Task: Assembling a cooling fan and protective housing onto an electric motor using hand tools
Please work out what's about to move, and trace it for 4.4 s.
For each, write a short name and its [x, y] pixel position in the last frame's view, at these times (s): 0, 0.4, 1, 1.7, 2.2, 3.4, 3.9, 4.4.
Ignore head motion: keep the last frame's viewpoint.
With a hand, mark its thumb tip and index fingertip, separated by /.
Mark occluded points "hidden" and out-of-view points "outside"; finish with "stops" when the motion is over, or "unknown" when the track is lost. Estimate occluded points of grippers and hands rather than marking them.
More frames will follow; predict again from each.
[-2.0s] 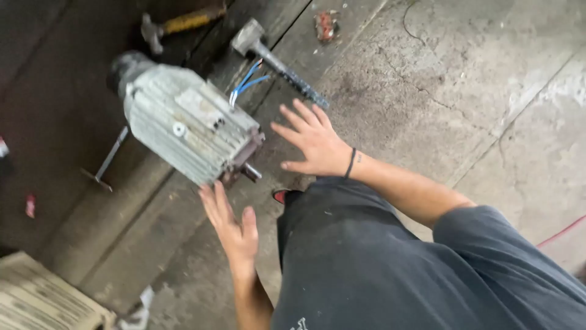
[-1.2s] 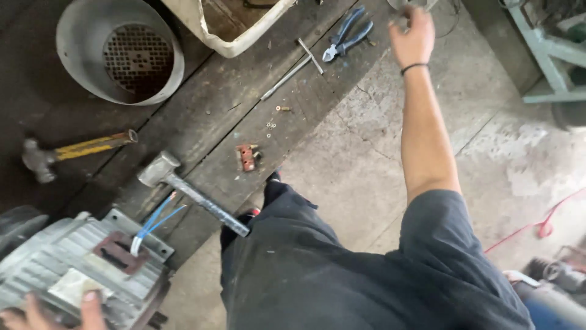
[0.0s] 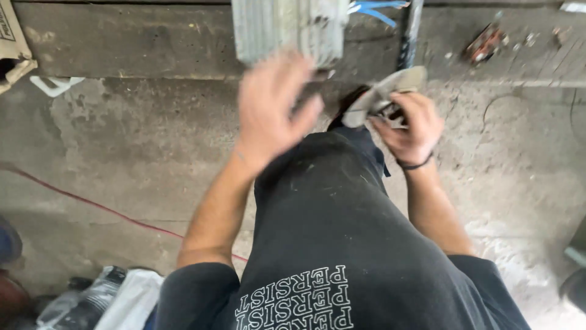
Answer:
gray bladed cooling fan: [383, 97] [268, 146] [289, 138] [285, 121] [292, 126] [289, 114] [288, 112] [286, 108]
left hand: [319, 100]/[304, 53] [258, 153]/[252, 130] [280, 147]/[279, 129] [268, 128]/[273, 128] [268, 118]/[276, 116] [266, 111]/[273, 100] [266, 98]/[272, 96] [277, 115]/[274, 95]
right hand: [372, 115]/[395, 95] [282, 165]/[294, 151] [304, 138]/[307, 131] [306, 128]/[305, 123] [314, 128]/[314, 118] [295, 117]/[309, 108] [298, 113]/[314, 111] [293, 110]/[305, 98]

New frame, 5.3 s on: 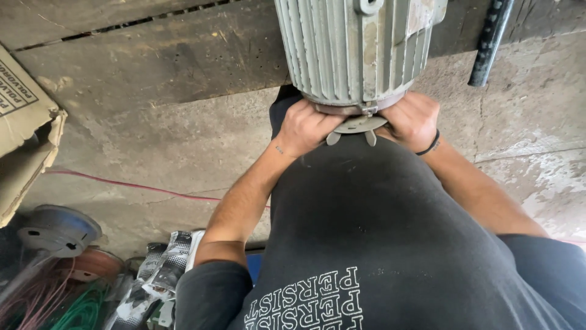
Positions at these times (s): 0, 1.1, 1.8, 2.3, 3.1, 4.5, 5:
gray bladed cooling fan: [356, 126] [362, 127] [362, 127] [362, 127] [362, 127] [358, 102] [359, 109]
small sledgehammer with metal handle: [490, 41] hidden [435, 137] [419, 132] [414, 125] [421, 111] [432, 130]
left hand: [341, 119]/[351, 111] [350, 167]/[328, 144] [305, 171]/[302, 149] [299, 181]/[292, 160] [327, 175]/[309, 132] [326, 113]/[317, 110] [315, 136]/[332, 98]

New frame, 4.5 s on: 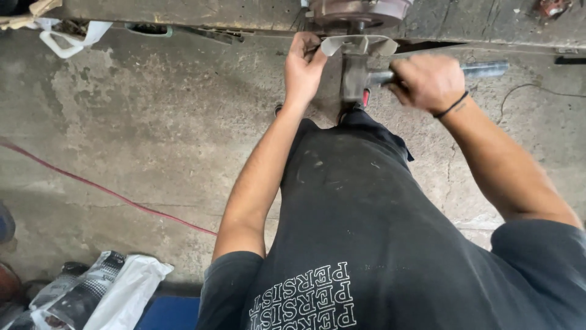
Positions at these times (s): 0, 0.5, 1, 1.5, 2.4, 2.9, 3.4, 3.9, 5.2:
small sledgehammer with metal handle: [412, 74] [421, 88] [421, 92] [416, 87] [413, 80] [419, 92] [382, 109] [398, 95] [415, 102]
left hand: [328, 48]/[319, 44] [317, 44]/[334, 41] [319, 41]/[332, 41] [332, 41]/[319, 38] [331, 61]/[335, 39] [310, 62]/[311, 49] [329, 92]/[343, 71] [301, 76]/[305, 58] [324, 59]/[326, 35]
right hand: [383, 82]/[396, 77] [399, 97]/[409, 80] [398, 94]/[407, 84] [392, 94]/[403, 79] [390, 92]/[402, 85] [395, 100]/[405, 88] [363, 113]/[370, 96] [372, 99]/[386, 94] [397, 105]/[407, 93]

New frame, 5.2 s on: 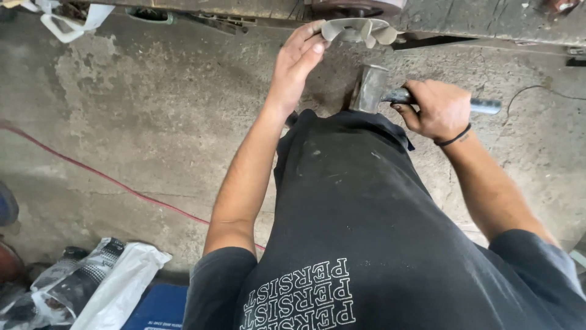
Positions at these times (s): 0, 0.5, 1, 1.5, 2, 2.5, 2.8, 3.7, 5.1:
small sledgehammer with metal handle: [416, 97] [423, 76] [414, 97] [428, 75] [422, 90] [425, 82] [428, 81] [430, 89] [435, 78]
left hand: [322, 47]/[326, 23] [333, 59]/[328, 23] [339, 64]/[344, 39] [328, 63]/[315, 30] [334, 67]/[326, 30] [327, 63]/[319, 26] [349, 69]/[346, 23] [335, 54]/[333, 17] [312, 54]/[298, 22]
right hand: [398, 99]/[409, 87] [400, 82]/[416, 70] [392, 101]/[404, 87] [402, 81]/[421, 68] [396, 92]/[412, 78] [393, 86]/[413, 71] [396, 82]/[417, 70] [392, 90]/[413, 79] [401, 81]/[422, 68]

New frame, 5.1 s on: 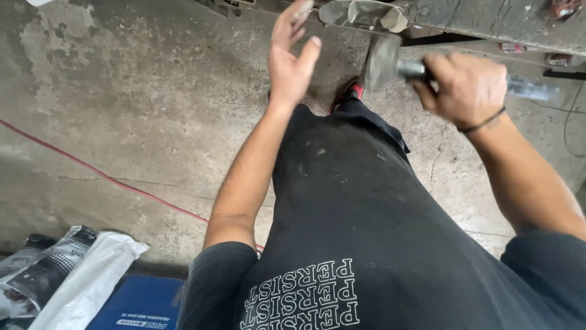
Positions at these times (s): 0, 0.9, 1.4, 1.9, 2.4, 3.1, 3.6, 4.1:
gray bladed cooling fan: [363, 16] [362, 16] [366, 18] [363, 16] [365, 15] [382, 8] [361, 23] [352, 41]
small sledgehammer with metal handle: [443, 75] [440, 84] [434, 74] [437, 82] [443, 78] [519, 1] outside outside
left hand: [320, 42]/[309, 6] [334, 52]/[310, 9] [331, 35]/outside [339, 57]/[340, 13] [326, 45]/[316, 10] [370, 37]/[364, 12] [336, 45]/[330, 28] [307, 14]/[313, 18]
right hand: [408, 76]/[429, 64] [404, 83]/[425, 67] [402, 78]/[422, 63] [404, 83]/[422, 67] [410, 79]/[431, 68] [482, 9]/outside [439, 39]/[446, 17] [369, 68]/[372, 64]

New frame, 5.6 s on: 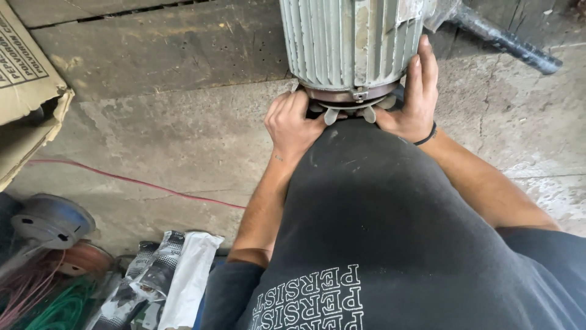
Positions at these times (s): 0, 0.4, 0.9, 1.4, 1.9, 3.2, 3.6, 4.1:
left hand: [341, 112]/[304, 115] [324, 105]/[304, 108] [320, 104]/[307, 109] [320, 105]/[307, 112] [314, 111]/[301, 117] [302, 149]/[310, 133] [315, 137]/[312, 115] [326, 205]/[351, 178]
right hand: [367, 109]/[416, 60] [364, 115]/[413, 66] [376, 107]/[388, 95] [374, 106]/[387, 95] [376, 100]/[389, 96] [358, 118]/[363, 108] [388, 112]/[397, 96] [368, 120]/[374, 111]

